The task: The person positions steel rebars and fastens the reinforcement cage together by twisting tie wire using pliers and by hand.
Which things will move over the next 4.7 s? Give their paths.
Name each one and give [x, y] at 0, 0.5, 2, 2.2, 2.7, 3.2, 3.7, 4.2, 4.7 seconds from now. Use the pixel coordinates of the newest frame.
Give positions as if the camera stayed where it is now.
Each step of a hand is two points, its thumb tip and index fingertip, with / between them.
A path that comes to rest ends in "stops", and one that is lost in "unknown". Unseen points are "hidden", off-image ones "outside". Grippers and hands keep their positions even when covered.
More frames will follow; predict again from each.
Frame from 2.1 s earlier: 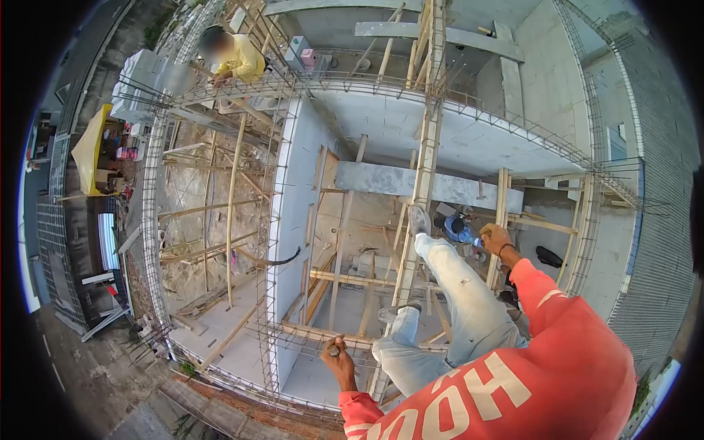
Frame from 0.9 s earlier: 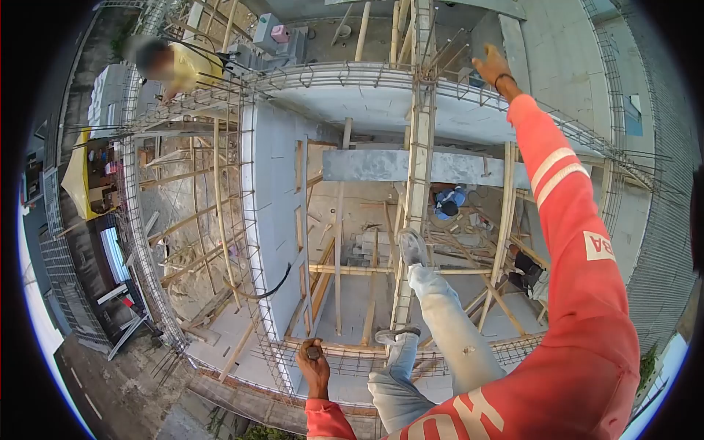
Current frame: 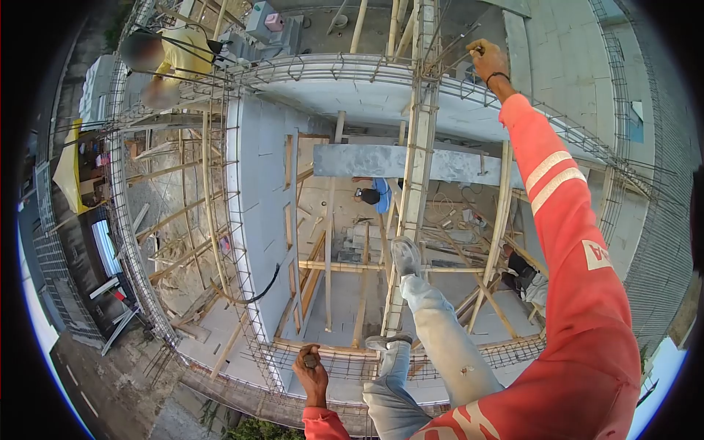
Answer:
steel tie-wire pliers: [311, 360] [288, 351] [219, 111] [229, 1] hidden hidden hidden outside [458, 2]
left hand: [314, 348]/[316, 350] [293, 338]/[295, 340] [248, 57]/[257, 81] outside unknown
right hand: [474, 50]/[470, 47] [470, 54]/[468, 50] [472, 63]/[467, 59] [473, 63]/[467, 57] [471, 66]/[463, 61] unknown

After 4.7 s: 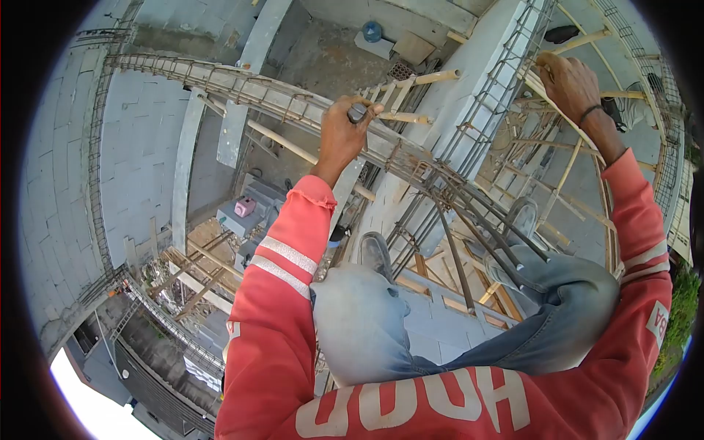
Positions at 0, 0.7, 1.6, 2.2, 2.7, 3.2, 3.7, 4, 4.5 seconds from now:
steel tie-wire pliers: [356, 113] [364, 156] stops
thin tie wire: hidden hidden [482, 160] [452, 137] [425, 143] [420, 158] [422, 158] [421, 157] hidden
left hand: [381, 107]/[369, 107] [378, 146]/[364, 142] [439, 165]/[425, 161] [419, 167]/[414, 156] [413, 177]/[413, 166] [416, 175]/[420, 171] [420, 169]/[423, 165] [423, 164]/[421, 156] [421, 157]/[424, 152]
right hand: [545, 66]/[544, 63] [554, 150]/[555, 148] [491, 163]/[491, 159] [465, 142]/[462, 140] [435, 133]/[433, 137] [429, 150]/[424, 152] [427, 149]/[423, 149] [427, 150]/[425, 149] [432, 166]/[434, 162]

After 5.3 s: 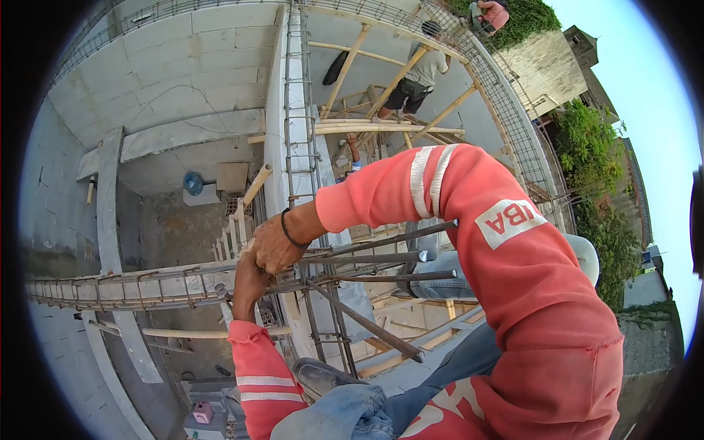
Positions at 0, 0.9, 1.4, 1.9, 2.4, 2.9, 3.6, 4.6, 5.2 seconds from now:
steel tie-wire pliers: [224, 298] [224, 298] [207, 299] [187, 299] [200, 240] [297, 244] [296, 244] [290, 237] [287, 236]
left hand: [274, 262]/[271, 261] [280, 266]/[276, 259] [236, 282]/[209, 269] [177, 285]/[168, 284] [202, 271]/[182, 258] [281, 268]/[273, 262] [279, 272]/[274, 261] [274, 269]/[268, 267] [273, 271]/[267, 265]
right hand: [282, 267]/[277, 258] [278, 250]/[286, 250] [288, 235]/[276, 224] [219, 247]/[208, 221] [231, 223]/[205, 215] [323, 222]/[309, 217] [322, 223]/[307, 215] [309, 206]/[280, 210] [300, 207]/[276, 205]

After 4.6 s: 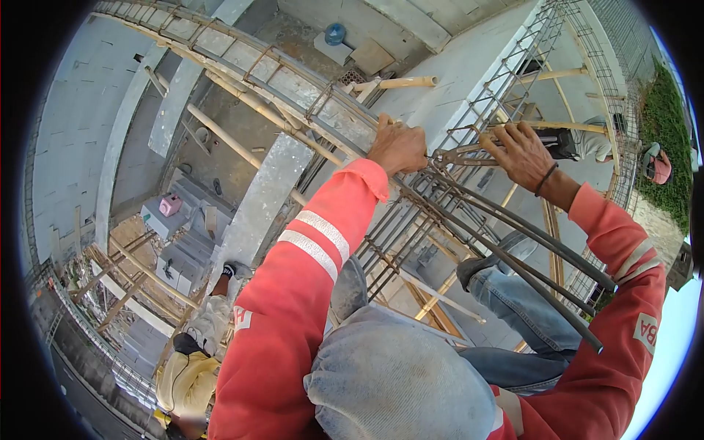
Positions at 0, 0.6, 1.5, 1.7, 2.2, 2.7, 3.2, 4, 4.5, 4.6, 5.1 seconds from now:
steel tie-wire pliers: [464, 156] [463, 153] [463, 147] [465, 154] [464, 163] [465, 164] [461, 153] [468, 156] [471, 152] [485, 146] [538, 171]
left hand: [417, 162]/[413, 155] [414, 162]/[412, 153] [412, 161]/[409, 153] [411, 160]/[410, 154] [414, 161]/[411, 153] [413, 162]/[410, 154] [409, 162]/[410, 154] [413, 161]/[410, 151] [416, 161]/[411, 150] [415, 161]/[411, 151] [437, 151]/[425, 146]
right hand: [502, 154]/[483, 132] [495, 146]/[482, 124] [506, 142]/[497, 125] [507, 168]/[506, 170] [503, 172]/[502, 163] [511, 177]/[509, 185] [503, 163]/[504, 156] [520, 158]/[507, 142] [517, 147]/[512, 134] [528, 153]/[526, 139] [583, 178]/[578, 165]

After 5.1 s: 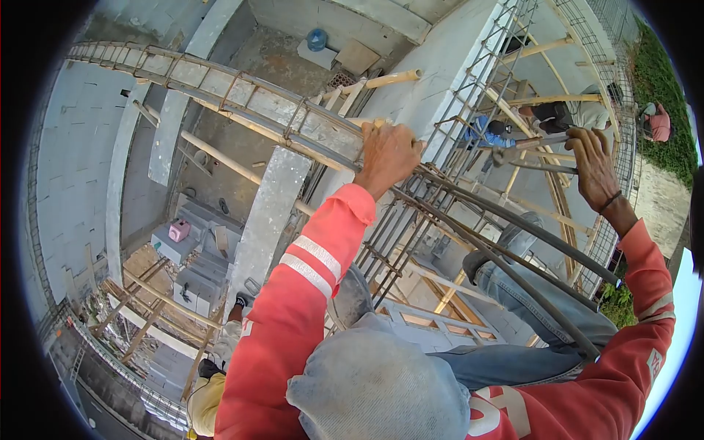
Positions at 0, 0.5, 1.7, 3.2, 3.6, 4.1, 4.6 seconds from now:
steel tie-wire pliers: [530, 155] [457, 145] [444, 139] [470, 125] [464, 117] [469, 129] [467, 122]
left hand: [422, 150]/[408, 146] [399, 169]/[389, 146] [405, 166]/[389, 155] [454, 149]/[447, 119] [450, 148]/[460, 136] [464, 161]/[459, 147] [459, 145]/[464, 142]
right hand: [579, 157]/[572, 143] [507, 136]/[499, 124] [491, 120]/[483, 112] [494, 131]/[501, 118] [475, 102]/[466, 86] [501, 157]/[511, 139] [485, 120]/[487, 98]

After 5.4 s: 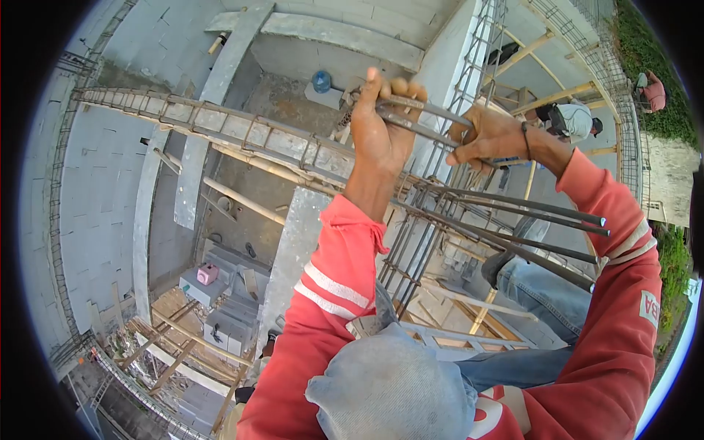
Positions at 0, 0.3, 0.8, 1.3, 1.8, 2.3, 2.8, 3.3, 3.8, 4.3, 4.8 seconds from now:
steel tie-wire pliers: [412, 115] [412, 111] [371, 88] [364, 97] [226, 144] [262, 122] [299, 148] [290, 163] [281, 179] stops
thin tie wire: hidden hidden [383, 75] [356, 52] [239, 133] hidden hidden hidden hidden hidden hidden
left hand: [370, 68]/[387, 88] [363, 64]/[379, 89] [307, 48]/[329, 63] [290, 51]/[294, 70] [170, 132]/[171, 132] [265, 103]/[269, 99] [298, 137]/[283, 132] [273, 163]/[258, 144] [352, 382]/[340, 369] [356, 375]/[349, 365] [331, 371]/[325, 362]
right hand: [455, 164]/[473, 157] [434, 103]/[423, 84] [420, 97]/[429, 88] [402, 75]/[418, 87] [570, 5]/[554, 2] [631, 141]/[636, 152] [574, 147]/[568, 170] [546, 167]/[546, 189] [551, 173]/[542, 188] [554, 183]/[543, 185] [555, 172]/[554, 197]

